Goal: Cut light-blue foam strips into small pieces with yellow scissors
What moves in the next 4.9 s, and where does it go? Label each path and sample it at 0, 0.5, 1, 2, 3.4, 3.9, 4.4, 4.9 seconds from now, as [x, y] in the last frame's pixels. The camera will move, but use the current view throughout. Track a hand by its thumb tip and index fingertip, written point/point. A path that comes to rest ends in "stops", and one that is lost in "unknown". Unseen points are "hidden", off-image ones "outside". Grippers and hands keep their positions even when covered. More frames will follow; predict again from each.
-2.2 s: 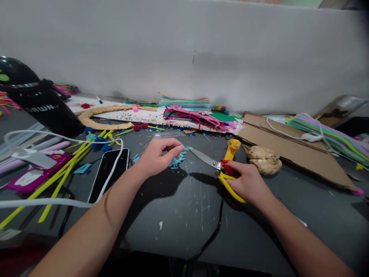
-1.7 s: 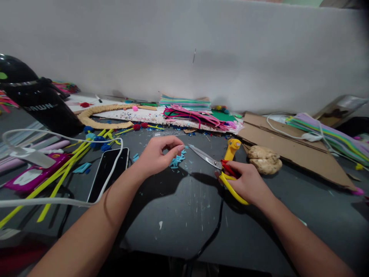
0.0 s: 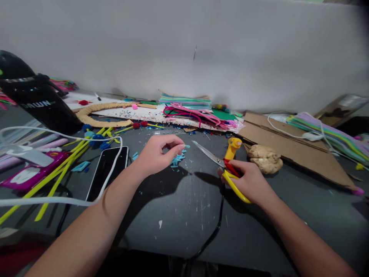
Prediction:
left hand: [185, 148]/[184, 150] [184, 147]/[182, 155] [183, 148]/[180, 157] stops

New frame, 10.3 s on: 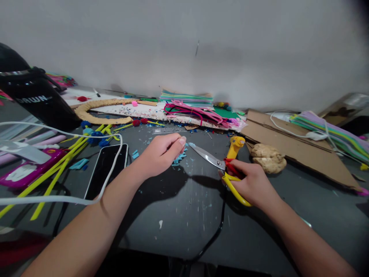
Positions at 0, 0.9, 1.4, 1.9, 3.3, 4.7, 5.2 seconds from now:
left hand: [186, 141]/[177, 156] [186, 140]/[177, 155] [186, 140]/[178, 154] [186, 145]/[182, 153] [187, 145]/[183, 151] [172, 138]/[170, 142] [130, 154]/[133, 152]

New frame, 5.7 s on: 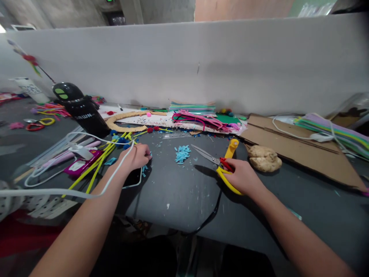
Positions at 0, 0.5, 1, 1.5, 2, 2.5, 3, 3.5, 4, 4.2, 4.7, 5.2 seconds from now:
light-blue foam strip: [150, 155] [170, 146] [191, 154] [193, 164] [193, 172] [192, 160] [187, 140] [188, 144] stops
left hand: [150, 156]/[148, 155] [170, 147]/[168, 148] [192, 156]/[191, 156] [191, 163]/[194, 167] [190, 173]/[192, 174] [192, 162]/[193, 162] [188, 140]/[186, 145] [187, 144]/[183, 153] stops

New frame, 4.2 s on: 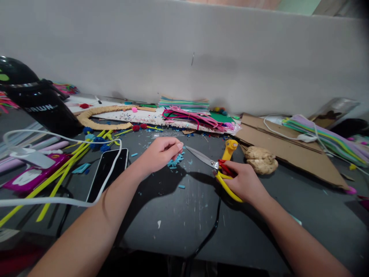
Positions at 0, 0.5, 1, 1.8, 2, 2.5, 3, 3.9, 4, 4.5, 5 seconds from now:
left hand: [184, 146]/[176, 157] [184, 146]/[176, 156] [184, 146]/[176, 157] [184, 147]/[180, 154] stops
right hand: [220, 177]/[220, 175] [218, 177]/[225, 177] [221, 177]/[225, 178] [220, 178]/[228, 180] [222, 178]/[228, 179] [222, 176]/[226, 178] [223, 178]/[229, 180] stops

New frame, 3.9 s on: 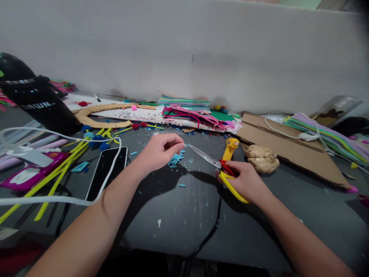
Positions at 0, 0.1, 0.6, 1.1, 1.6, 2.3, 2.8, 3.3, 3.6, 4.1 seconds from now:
left hand: [185, 146]/[183, 150] [185, 146]/[183, 150] [185, 146]/[182, 150] [183, 147]/[181, 149] [182, 147]/[181, 150] [183, 148]/[182, 150] [184, 145]/[180, 152] [184, 144]/[177, 155] stops

